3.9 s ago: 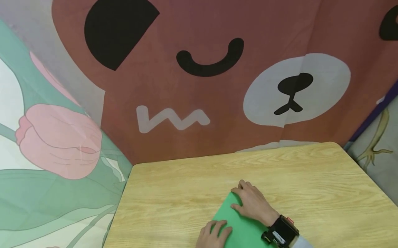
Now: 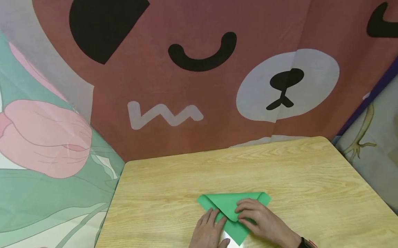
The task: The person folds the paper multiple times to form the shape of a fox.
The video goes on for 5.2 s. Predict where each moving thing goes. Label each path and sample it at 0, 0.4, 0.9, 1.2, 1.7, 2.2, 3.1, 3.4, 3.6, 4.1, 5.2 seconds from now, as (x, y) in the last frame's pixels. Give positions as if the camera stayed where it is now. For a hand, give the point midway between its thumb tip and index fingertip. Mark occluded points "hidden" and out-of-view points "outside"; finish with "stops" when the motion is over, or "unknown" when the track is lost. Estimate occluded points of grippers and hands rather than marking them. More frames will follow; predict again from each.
right hand: (239, 223) (240, 231) (242, 237) stops

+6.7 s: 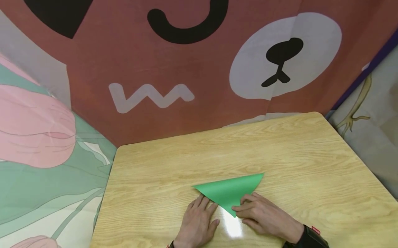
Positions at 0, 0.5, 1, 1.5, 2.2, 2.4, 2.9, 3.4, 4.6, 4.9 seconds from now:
left hand: (221, 211) (221, 210) (230, 205) (239, 199) (235, 193) (234, 191) (233, 192) (228, 192) (224, 195) (222, 195)
right hand: (240, 222) (240, 221) (238, 219) (239, 223) (242, 225) (238, 222) (234, 227) (235, 227) (231, 204) (232, 204)

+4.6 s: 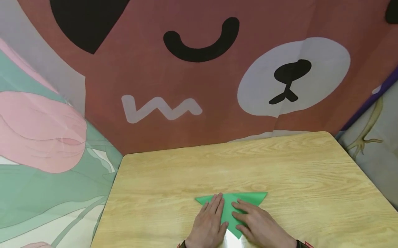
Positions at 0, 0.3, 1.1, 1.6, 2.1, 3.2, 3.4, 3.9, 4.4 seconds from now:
left hand: (227, 212) (225, 211) (215, 211) (207, 211) (200, 209) (237, 217) stops
right hand: (235, 222) (236, 222) (236, 221) (236, 221) (237, 222) (235, 215) (232, 209) (229, 197) (233, 194)

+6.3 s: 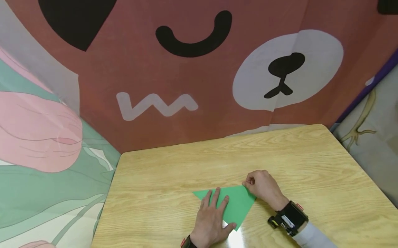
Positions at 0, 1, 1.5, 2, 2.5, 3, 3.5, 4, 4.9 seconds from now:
right hand: (248, 186) (255, 185) (258, 184) (260, 184) (266, 184) (268, 183) (272, 182) (245, 197) (234, 220)

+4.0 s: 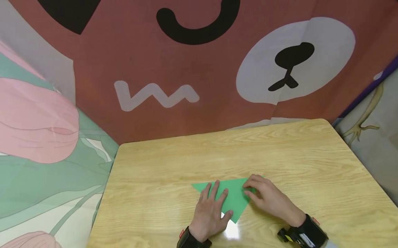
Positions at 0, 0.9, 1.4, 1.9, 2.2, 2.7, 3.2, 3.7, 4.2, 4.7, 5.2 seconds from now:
green origami paper: (233, 194) (230, 194) (230, 194) (232, 197) (232, 197) (234, 202) (238, 202) (237, 203) (234, 203) (233, 201) (236, 200)
left hand: (232, 202) (228, 200) (227, 203) (227, 204) (228, 206) (228, 193) (236, 197) (233, 197) (229, 197) (221, 195) (216, 195)
right hand: (246, 192) (234, 214) (240, 209) (233, 190) (233, 191) (238, 192) (239, 199) (237, 200) (240, 200) (242, 198) (248, 197)

